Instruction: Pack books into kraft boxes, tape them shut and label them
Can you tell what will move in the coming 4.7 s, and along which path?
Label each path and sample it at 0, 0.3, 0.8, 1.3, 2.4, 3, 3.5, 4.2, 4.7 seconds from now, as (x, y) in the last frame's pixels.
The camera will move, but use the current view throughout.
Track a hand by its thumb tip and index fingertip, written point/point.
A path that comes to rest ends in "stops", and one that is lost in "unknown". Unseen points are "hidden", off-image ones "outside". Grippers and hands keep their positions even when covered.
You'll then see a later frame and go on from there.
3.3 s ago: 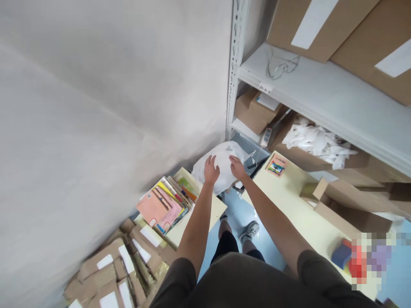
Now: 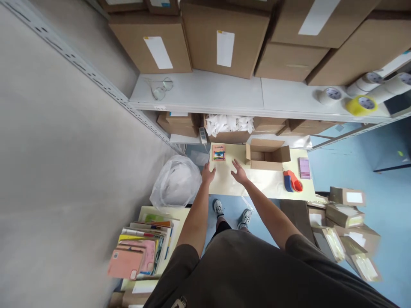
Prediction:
small pink picture book: (219, 153) (218, 154) (210, 153) (223, 172) (226, 177) (235, 177) (227, 180) (238, 174) (229, 179)
white foam wrapping sheet: (247, 181) (247, 181) (247, 181) (247, 181) (248, 181) (251, 179) (242, 181) (245, 175) (234, 178)
left hand: (214, 168)/(210, 162) (212, 163)/(209, 157) (206, 160)/(206, 157) unknown
right hand: (232, 171)/(231, 161) (223, 164)/(224, 154) (213, 166)/(211, 159) (226, 177)/(228, 177) (228, 179)/(227, 178) (241, 184)/(239, 182) (233, 182)/(232, 180) (251, 183)/(249, 180) unknown

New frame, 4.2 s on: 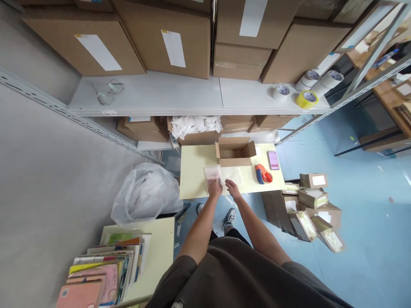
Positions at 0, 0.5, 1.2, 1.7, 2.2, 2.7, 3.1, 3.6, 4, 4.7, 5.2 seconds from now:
small pink picture book: (213, 175) (204, 181) (214, 179) (203, 177) (188, 159) (188, 160) (188, 160) (188, 160) (188, 160) (189, 158) (185, 161)
white foam wrapping sheet: (220, 175) (210, 180) (216, 180) (203, 177) (188, 159) (188, 160) (188, 160) (188, 160) (188, 160) (189, 158) (185, 161)
small kraft box: (235, 151) (235, 151) (235, 151) (235, 151) (235, 151) (235, 151) (233, 151) (232, 162) (231, 169) stops
left hand: (221, 184)/(219, 181) (203, 187)/(200, 186) (215, 186)/(215, 183) (199, 183)/(198, 179) unknown

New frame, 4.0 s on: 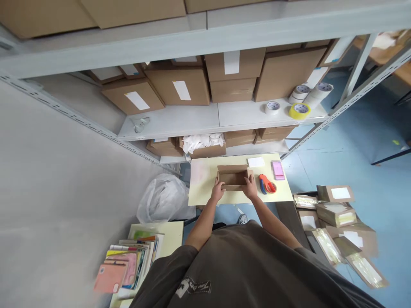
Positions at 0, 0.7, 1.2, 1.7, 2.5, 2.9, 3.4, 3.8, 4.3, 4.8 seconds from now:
small pink picture book: (199, 171) (198, 169) (197, 172) (192, 169) (230, 173) (228, 174) (233, 178) (233, 178) hidden hidden
white foam wrapping sheet: (199, 171) (198, 169) (197, 172) (192, 169) (230, 173) (228, 174) (233, 178) (233, 178) hidden hidden
left hand: (226, 190)/(226, 184) (196, 178)/(192, 172) (191, 180)/(191, 178) (188, 178)/(186, 178) unknown
right hand: (243, 187)/(244, 177) (201, 177)/(204, 170) (197, 180)/(197, 175) (192, 174)/(194, 170) (230, 184)/(234, 172) (232, 184)/(231, 169) (251, 177)/(257, 167) (240, 188)/(241, 177) (243, 177)/(247, 166) (244, 180)/(244, 172)

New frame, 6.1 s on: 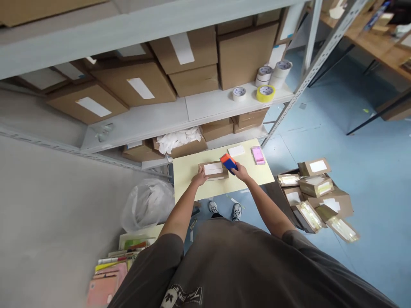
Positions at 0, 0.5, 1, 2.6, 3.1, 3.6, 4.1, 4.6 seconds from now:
small kraft box: (214, 170) (212, 172) (206, 173) (209, 171) (209, 171) (209, 171) (218, 169) (205, 167)
orange and blue tape dispenser: (229, 163) (209, 170) (210, 172) (216, 163) (215, 167) (214, 168) (237, 166) (220, 164)
left hand: (208, 177)/(204, 168) (204, 174)/(203, 168) (207, 170)/(211, 170) (188, 167)/(191, 167) (194, 172)/(196, 172) (199, 170)/(200, 170) (209, 167)/(209, 167) (194, 166)/(195, 169)
right hand: (231, 169)/(232, 167) (214, 170)/(220, 170) (216, 175)/(222, 173) (221, 166)/(228, 165) (218, 168)/(224, 167) (218, 170)/(224, 167) (237, 169)/(245, 167) (223, 164)/(232, 167)

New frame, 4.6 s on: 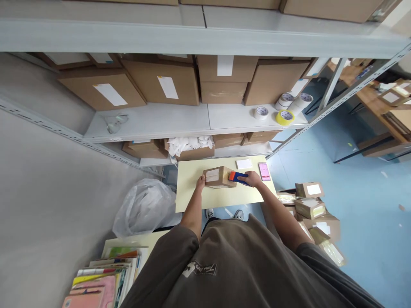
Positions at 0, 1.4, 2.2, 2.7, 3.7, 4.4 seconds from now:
small kraft box: (218, 177) (216, 178) (232, 183) (227, 181) (216, 178) (216, 178)
orange and blue tape dispenser: (238, 178) (232, 178) (240, 182) (253, 182) (244, 178) (245, 179)
left hand: (204, 173)/(204, 176) (203, 173)/(205, 177) (221, 178)/(221, 179) unknown
right hand: (238, 177)/(245, 181) (230, 178)/(238, 181) (241, 183)/(247, 182) (252, 182)/(259, 185) (242, 179)/(249, 179) (243, 185)/(243, 181)

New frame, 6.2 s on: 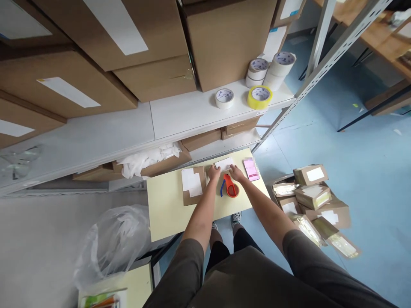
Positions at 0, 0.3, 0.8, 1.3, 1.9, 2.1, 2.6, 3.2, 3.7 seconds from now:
white shipping label: (224, 164) (224, 164) (222, 165) (219, 164) (229, 174) (230, 174) (226, 177) (229, 182) (225, 182)
left hand: (220, 167)/(217, 166) (219, 167)/(216, 166) (213, 169)/(215, 173) (210, 171)/(205, 164) (223, 171)/(223, 170) (221, 171)/(223, 170) (218, 172)/(222, 173) (220, 178)/(224, 172) (229, 176)/(226, 176)
right hand: (229, 171)/(228, 164) (229, 173)/(227, 166) (235, 169)/(232, 165) (226, 164)/(228, 166) (236, 169)/(240, 168) (239, 175)/(236, 160) (238, 180)/(233, 161) (234, 181)/(237, 180) (244, 172)/(249, 174)

